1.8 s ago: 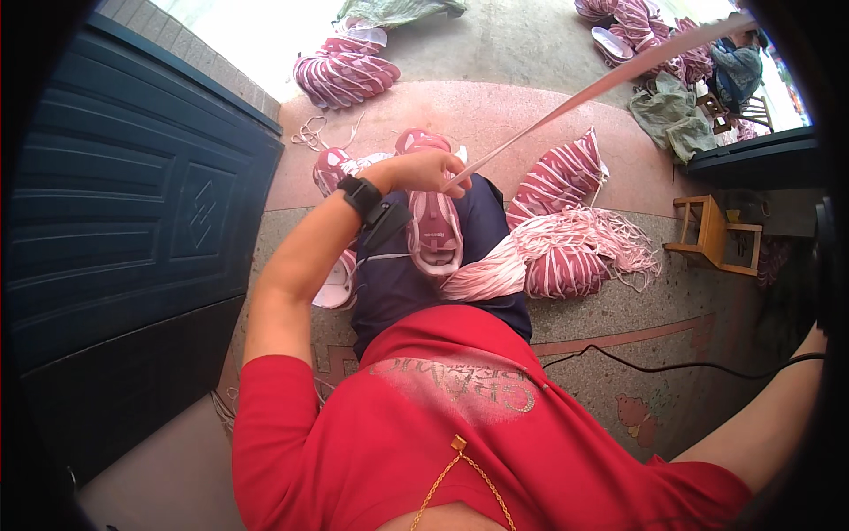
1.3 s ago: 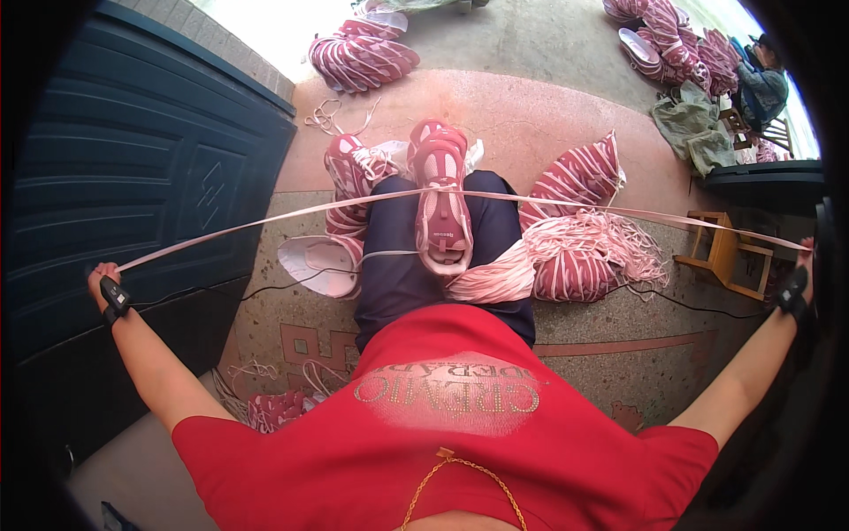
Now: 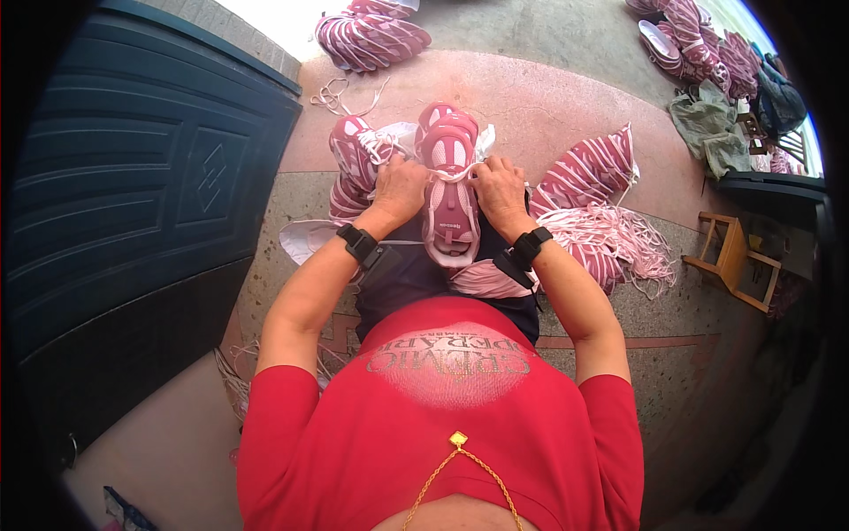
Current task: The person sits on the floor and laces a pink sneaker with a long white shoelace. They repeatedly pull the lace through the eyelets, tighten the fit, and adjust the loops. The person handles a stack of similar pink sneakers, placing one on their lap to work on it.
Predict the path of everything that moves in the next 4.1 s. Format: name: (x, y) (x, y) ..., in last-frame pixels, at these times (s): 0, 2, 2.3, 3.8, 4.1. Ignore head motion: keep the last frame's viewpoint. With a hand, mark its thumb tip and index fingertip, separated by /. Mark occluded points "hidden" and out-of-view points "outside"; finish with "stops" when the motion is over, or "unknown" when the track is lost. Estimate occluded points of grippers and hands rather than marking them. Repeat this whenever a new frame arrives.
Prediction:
pink sneaker: (450, 194) (453, 197) (449, 190) (453, 203) (464, 213)
long pinkish-white shoelace: (451, 175) (484, 181) (466, 186) (496, 187) (467, 199)
left hand: (427, 181)/(422, 180) (477, 173)/(474, 160) (423, 157)/(425, 139) (490, 180)/(491, 175) (129, 131)/(134, 142)

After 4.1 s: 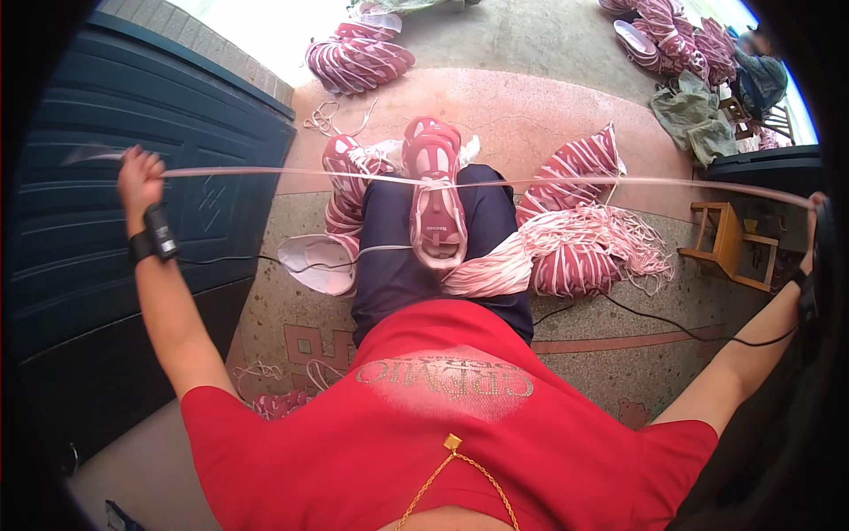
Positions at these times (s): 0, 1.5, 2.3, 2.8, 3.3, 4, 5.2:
left hand: (135, 148)/(140, 158) (411, 195)/(405, 200) (435, 198)/(429, 187) (447, 166)/(439, 161) (416, 170)/(418, 163) (449, 188)/(451, 171) (405, 179)/(409, 159)
right hand: (818, 227)/(817, 230) (462, 194)/(459, 191) (459, 202)/(456, 194) (452, 189)/(449, 184) unknown

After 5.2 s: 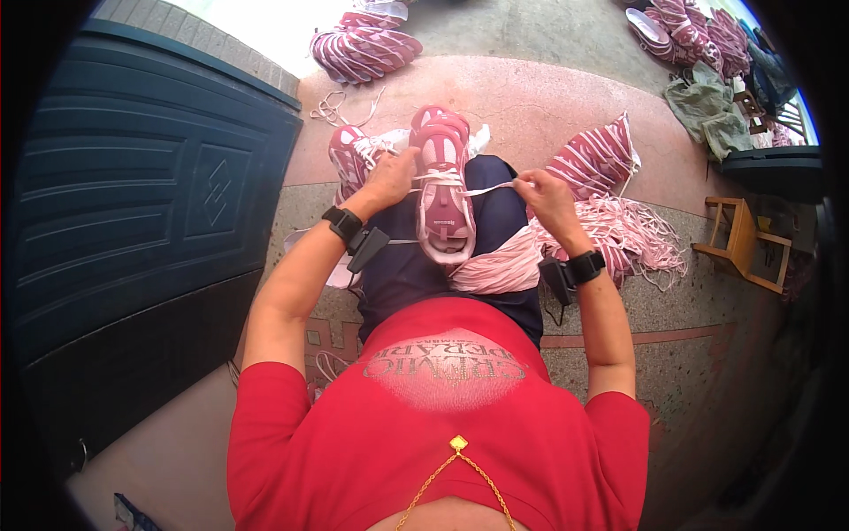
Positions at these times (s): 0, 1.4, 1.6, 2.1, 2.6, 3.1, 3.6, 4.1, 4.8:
left hand: (412, 171)/(415, 150) (284, 85)/(286, 102) (148, 167)/(145, 179) (406, 177)/(411, 187) (411, 194)/(410, 195) (423, 194)/(414, 192) (418, 202)/(419, 191) (426, 197)/(426, 196) (431, 198)/(428, 196)

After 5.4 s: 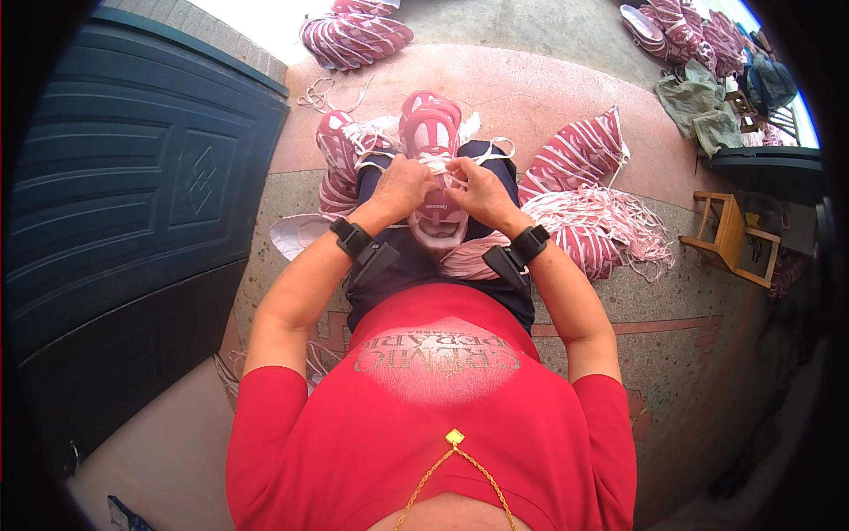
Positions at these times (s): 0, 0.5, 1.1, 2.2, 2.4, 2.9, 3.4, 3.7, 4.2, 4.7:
left hand: (428, 186)/(423, 186) (426, 188)/(424, 171) (428, 216)/(426, 206) (422, 184)/(433, 167) (366, 176)/(363, 174) (161, 211)/(165, 205) (300, 143)/(301, 140) (419, 153)/(408, 163) (445, 176)/(439, 176) (421, 168)/(420, 165)
right hand: (447, 188)/(451, 166) (451, 186)/(451, 168) (449, 182)/(450, 185) (458, 166)/(450, 150) (460, 165)/(452, 155) (463, 176)/(458, 170) (456, 192)/(452, 188) (449, 182)/(443, 177) (455, 174)/(459, 167) (443, 172)/(435, 165)

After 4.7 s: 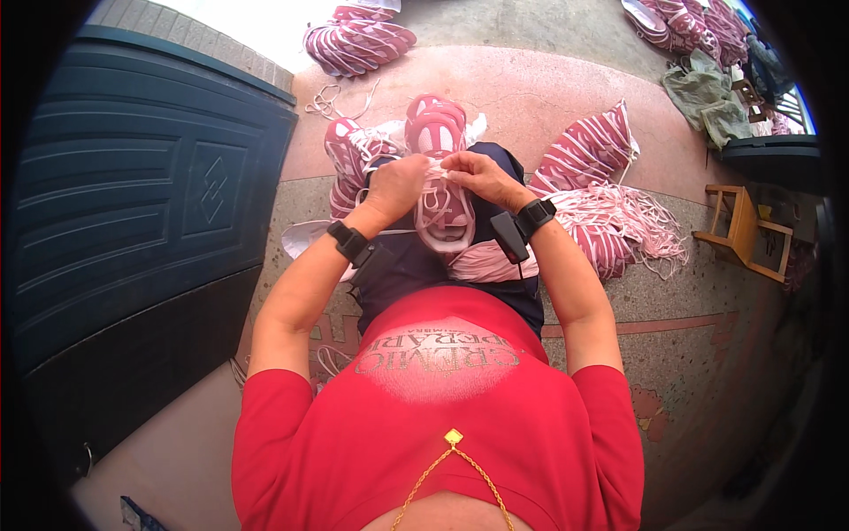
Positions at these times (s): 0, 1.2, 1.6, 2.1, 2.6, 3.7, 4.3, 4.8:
left hand: (425, 172)/(425, 170) (405, 165)/(405, 163) (399, 203)/(399, 202) (382, 168)/(374, 163) (271, 129)/(279, 133) (408, 201)/(408, 201) (411, 189)/(408, 191) (411, 184)/(407, 187)
right hand: (448, 176)/(440, 169) (445, 202)/(461, 202) (475, 221)/(480, 223) (591, 203)/(577, 192) (727, 241)/(724, 239) (463, 186)/(472, 188) (564, 181)/(566, 175) (479, 209)/(476, 207)

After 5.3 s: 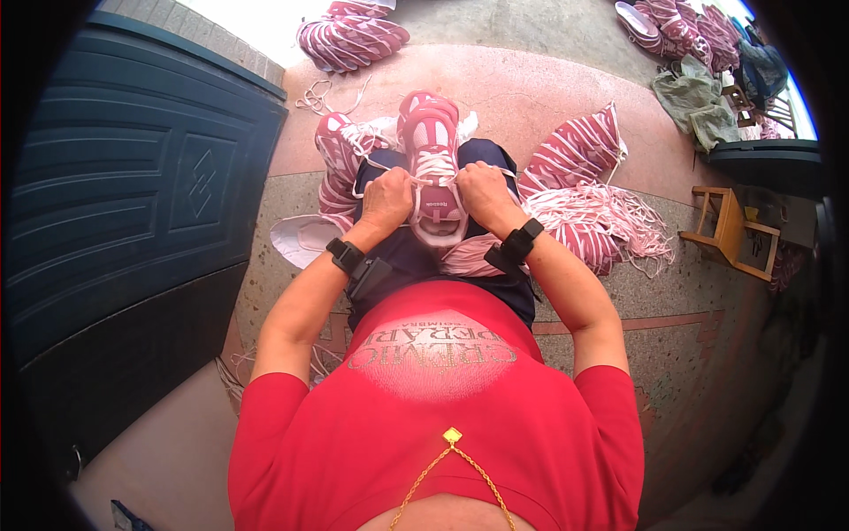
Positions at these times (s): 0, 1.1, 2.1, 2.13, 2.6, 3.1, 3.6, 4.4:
long pinkish-white shoelace: (434, 170) (455, 175) (468, 185) (465, 185) (433, 169) (427, 170) (429, 166) (435, 174)
left hand: (407, 179)/(404, 182) (459, 158)/(457, 140) (458, 166)/(454, 155) (455, 169)/(449, 161) (414, 171)/(415, 172) (397, 161)/(397, 160) (415, 119)/(431, 127) (404, 186)/(408, 194)
right hand: (463, 185)/(464, 185) (463, 187)/(463, 179) (763, 167)/(761, 168) (810, 198)/(810, 199) (435, 201)/(434, 193) (463, 145)/(468, 157) (735, 46)/(711, 31) (473, 182)/(477, 190)

